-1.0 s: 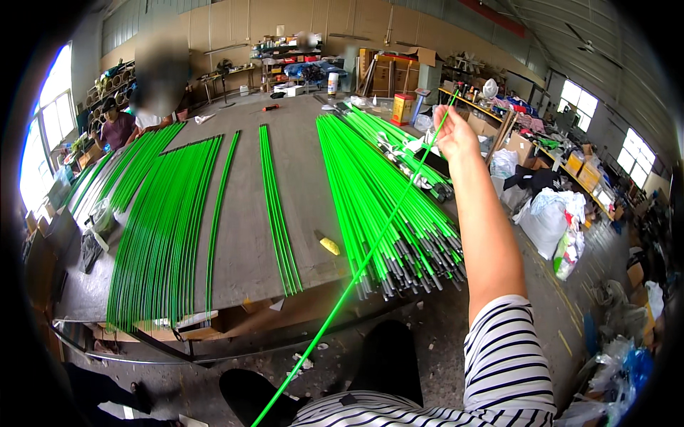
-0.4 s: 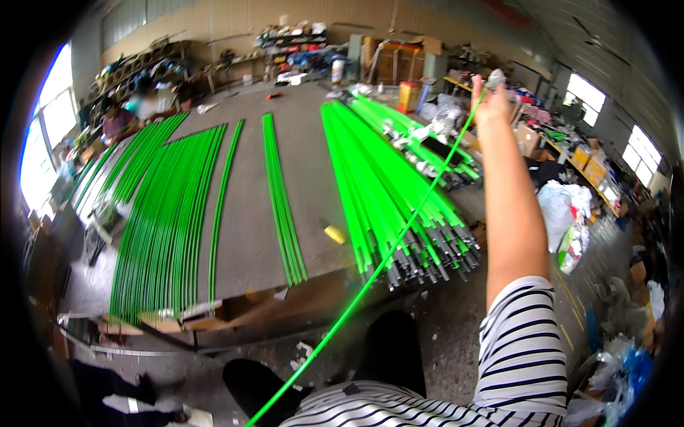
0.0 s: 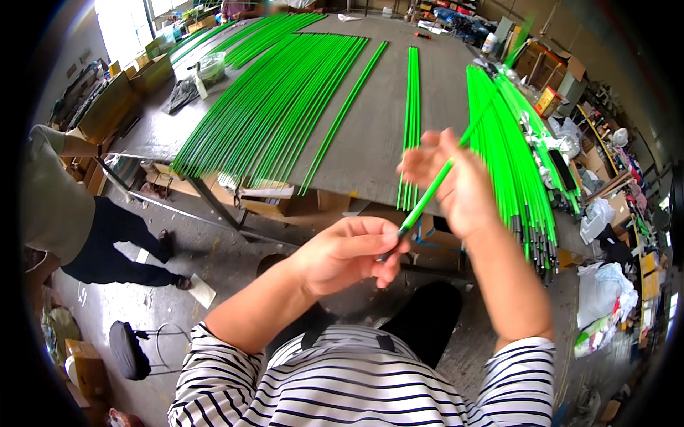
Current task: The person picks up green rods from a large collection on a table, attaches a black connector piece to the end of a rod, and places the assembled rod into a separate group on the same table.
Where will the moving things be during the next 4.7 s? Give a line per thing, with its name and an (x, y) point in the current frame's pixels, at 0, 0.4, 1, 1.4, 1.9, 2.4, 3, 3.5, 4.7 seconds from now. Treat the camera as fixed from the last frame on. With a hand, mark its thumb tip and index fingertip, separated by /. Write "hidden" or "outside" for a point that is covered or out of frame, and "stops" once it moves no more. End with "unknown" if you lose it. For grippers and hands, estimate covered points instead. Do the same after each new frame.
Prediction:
green rod with black end connector: (463, 142) (488, 133) (491, 137) (491, 137) (469, 135) (472, 134) (536, 245) (545, 258) (541, 248)
left hand: (386, 238)/(394, 252) (458, 384)/(483, 372) (451, 417)/(488, 394) (462, 409)/(497, 386) (473, 388)/(502, 373) (465, 374)/(491, 358) (419, 255)/(422, 234) (416, 265)/(421, 245) (421, 266)/(422, 246)
right hand: (454, 128)/(434, 139) (495, 177)/(480, 229) (502, 198)/(490, 254) (503, 191)/(490, 242) (489, 180)/(479, 232) (488, 174)/(487, 221) (449, 241)/(448, 235) (440, 259)/(441, 251) (454, 256)/(449, 248)

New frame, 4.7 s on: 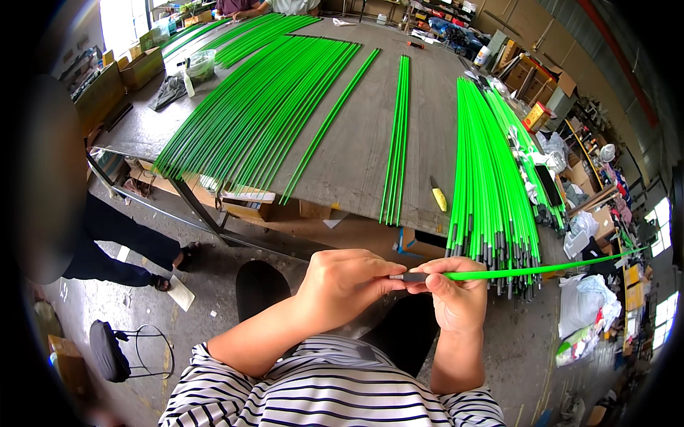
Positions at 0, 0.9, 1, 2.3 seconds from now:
left hand: (399, 286)/(400, 267) (398, 285)/(397, 272) (398, 287)/(396, 273) (398, 300)/(401, 278)
right hand: (433, 278)/(428, 269) (426, 285)/(423, 274) (425, 286)/(423, 274) (414, 294)/(418, 282)

